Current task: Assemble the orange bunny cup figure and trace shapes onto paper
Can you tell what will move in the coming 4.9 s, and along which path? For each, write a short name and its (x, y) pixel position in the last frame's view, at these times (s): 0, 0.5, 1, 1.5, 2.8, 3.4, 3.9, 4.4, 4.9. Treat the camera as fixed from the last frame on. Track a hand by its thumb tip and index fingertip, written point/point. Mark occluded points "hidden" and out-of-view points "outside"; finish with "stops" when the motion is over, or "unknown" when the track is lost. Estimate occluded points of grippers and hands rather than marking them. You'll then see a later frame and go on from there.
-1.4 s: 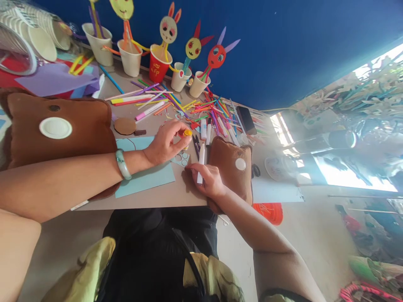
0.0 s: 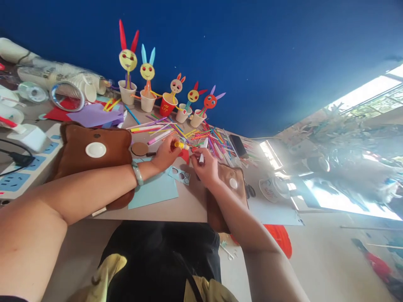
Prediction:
yellow glue stick: (181, 145) (182, 148) (179, 144) (189, 158) (192, 161) (181, 144) (181, 148) stops
white marker pen: (203, 151) (199, 157) (203, 155) (204, 155) (200, 155) (210, 153) (209, 153) (210, 153) (198, 159)
left hand: (181, 148)/(178, 144) (183, 149)/(180, 146) (181, 146)/(178, 143) (187, 160)/(192, 156) (189, 164)/(193, 162) (185, 148)/(182, 144) (185, 146)/(182, 143) (180, 144)/(181, 142) (177, 147)/(183, 146)
right hand: (193, 157)/(193, 153) (189, 163)/(189, 158) (192, 160)/(193, 156) (192, 160)/(194, 155) (190, 165)/(190, 155) (197, 159)/(200, 150) (196, 158)/(199, 150) (197, 157)/(202, 150) (187, 166)/(190, 158)

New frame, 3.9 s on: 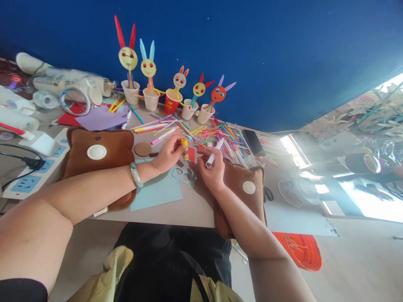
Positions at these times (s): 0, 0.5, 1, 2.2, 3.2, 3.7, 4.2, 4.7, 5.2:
white marker pen: (215, 153) (217, 153) (203, 159) (198, 156) stops
left hand: (188, 146)/(185, 143) (183, 143)/(184, 141) (179, 147)/(185, 146) (180, 144)/(182, 142) (177, 141)/(175, 138) (184, 150)/(189, 149) (175, 212)/(180, 212) (169, 207)/(177, 204) (182, 146)/(182, 146)
right hand: (200, 158)/(204, 149) (201, 157)/(207, 149) (192, 166)/(194, 158) (191, 165)/(189, 161) (191, 166)/(189, 164) stops

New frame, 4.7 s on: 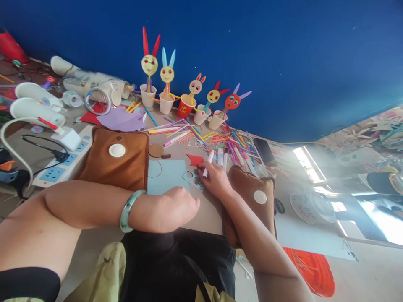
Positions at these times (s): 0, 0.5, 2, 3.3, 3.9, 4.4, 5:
white marker pen: (208, 164) (208, 163) (208, 164) (209, 163) (236, 162) (227, 157) (219, 155)
left hand: (178, 209)/(186, 207) (194, 150)/(194, 150) (197, 156)/(198, 150) (196, 157)/(199, 153) stops
right hand: (201, 171)/(199, 169) (201, 171)/(199, 170) (200, 172)/(198, 170) (203, 174)/(199, 170) (229, 156)/(223, 146) (216, 158)/(216, 157) (212, 151)/(210, 150)

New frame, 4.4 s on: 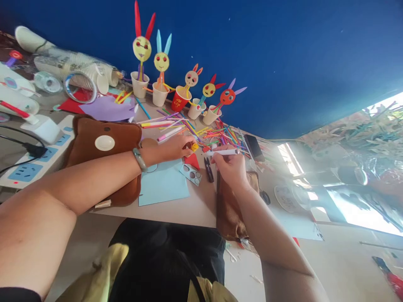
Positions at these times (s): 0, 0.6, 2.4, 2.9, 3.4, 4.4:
white marker pen: (224, 153) (215, 151) hidden (208, 163) (203, 159) (204, 158)
right hand: (213, 153)/(213, 152) (208, 146)/(205, 145) unknown

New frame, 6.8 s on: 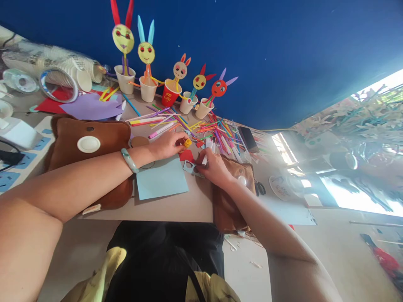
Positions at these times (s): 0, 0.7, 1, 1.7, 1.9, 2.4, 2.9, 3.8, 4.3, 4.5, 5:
white marker pen: (207, 157) (204, 156) (243, 135) (240, 145) (230, 154) (202, 151) (203, 152) (181, 180) (184, 183) (185, 185) (211, 160)
light blue paper scrap with holes: (190, 168) (193, 167) (222, 148) (223, 152) hidden hidden hidden hidden hidden hidden hidden
right hand: (199, 167)/(200, 160) (198, 166)/(200, 161) (226, 145)/(229, 139) (233, 139)/(226, 137) (220, 147)/(213, 143) (195, 148)/(190, 144) (197, 150)/(193, 146) (179, 192)/(168, 183) (179, 194)/(171, 188) (178, 196)/(172, 191) (203, 172)/(203, 168)

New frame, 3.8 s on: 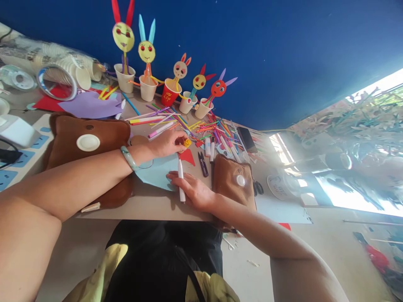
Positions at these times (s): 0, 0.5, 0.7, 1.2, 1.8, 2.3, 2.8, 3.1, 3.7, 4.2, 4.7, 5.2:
white marker pen: (181, 180) (184, 182) (184, 184) (211, 159) (209, 174) (181, 189) (181, 198) (205, 184) (207, 148) (202, 149) (201, 150) (199, 155)
dark thread snips: (203, 164) (203, 164) (203, 164) (202, 160) (190, 174) (172, 180) (169, 189) (178, 190) stops
light blue paper sheet: (159, 173) (160, 174) (159, 177) (160, 176) (160, 176) (158, 175) (156, 184) (159, 181) stops
right hand: (178, 191)/(168, 182) (179, 193)/(171, 187) (178, 195)/(172, 190) (202, 171)/(203, 167) (200, 183)/(198, 184) (183, 196)/(174, 198) (184, 207)/(173, 207) (197, 190)/(189, 180) (196, 146)/(197, 147) (192, 147)/(194, 149) (191, 148)/(193, 151) (191, 153)/(191, 156)

